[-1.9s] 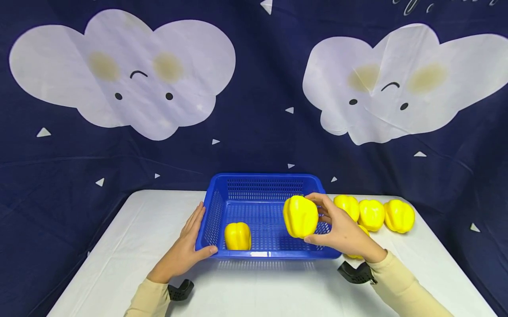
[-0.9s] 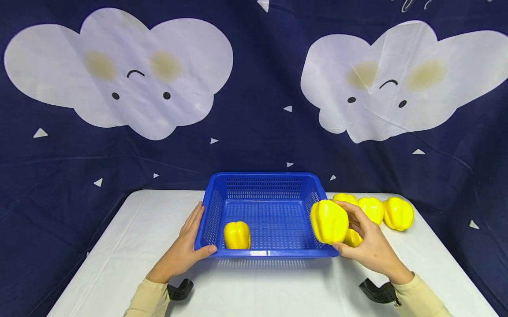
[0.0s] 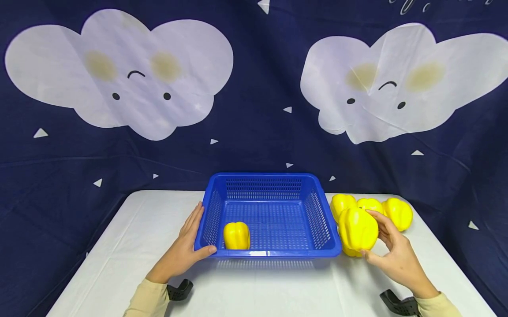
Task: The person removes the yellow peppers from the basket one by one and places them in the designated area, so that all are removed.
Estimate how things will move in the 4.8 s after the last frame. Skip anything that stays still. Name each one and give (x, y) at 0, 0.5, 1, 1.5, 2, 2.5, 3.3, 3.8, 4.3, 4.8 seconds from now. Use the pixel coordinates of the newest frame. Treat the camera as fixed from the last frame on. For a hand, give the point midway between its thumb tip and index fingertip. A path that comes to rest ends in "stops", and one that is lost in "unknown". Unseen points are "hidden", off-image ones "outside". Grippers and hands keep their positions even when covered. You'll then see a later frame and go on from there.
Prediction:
yellow bell pepper: (358, 230) (370, 236) (380, 241) (392, 239) (390, 243) (386, 244) stops
right hand: (366, 231) (378, 239) (388, 243) (400, 242) (399, 245) (394, 246) (389, 243) (393, 239) (389, 227) (362, 215)

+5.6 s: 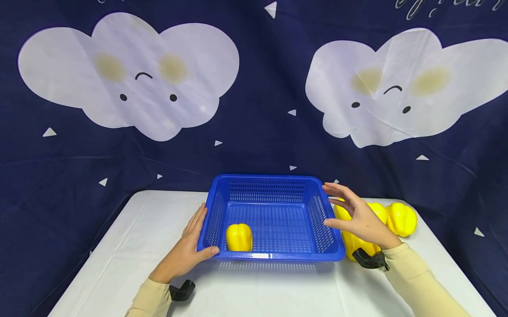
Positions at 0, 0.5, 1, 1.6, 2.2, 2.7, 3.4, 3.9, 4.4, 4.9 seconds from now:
right hand: (326, 202) (301, 198) (278, 200) (256, 211) (241, 227) (237, 236) (237, 240) (237, 241) (239, 240) (241, 238)

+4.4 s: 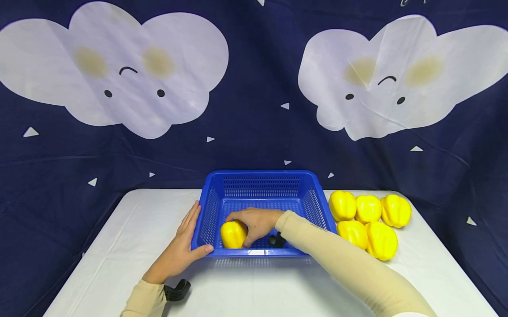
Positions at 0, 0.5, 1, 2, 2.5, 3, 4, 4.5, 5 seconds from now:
yellow bell pepper: (233, 234) (234, 232) (236, 229) (250, 216) (259, 214) (274, 211) (311, 217) (333, 219) (353, 223)
right hand: (234, 237) (236, 235) (238, 231) (253, 217) (263, 214) (278, 212) (318, 217) (342, 219) (362, 225)

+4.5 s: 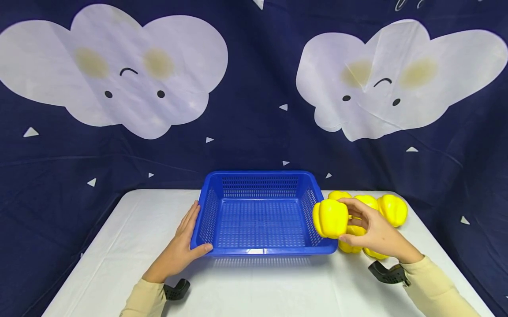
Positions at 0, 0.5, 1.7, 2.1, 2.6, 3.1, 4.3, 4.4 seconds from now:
yellow bell pepper: (330, 218) (350, 222) (389, 229) (401, 230) (410, 232) (415, 233) (406, 240) (406, 240)
right hand: (339, 218) (358, 224) (399, 231) (411, 232) (418, 233) (422, 234) (415, 240) (414, 239)

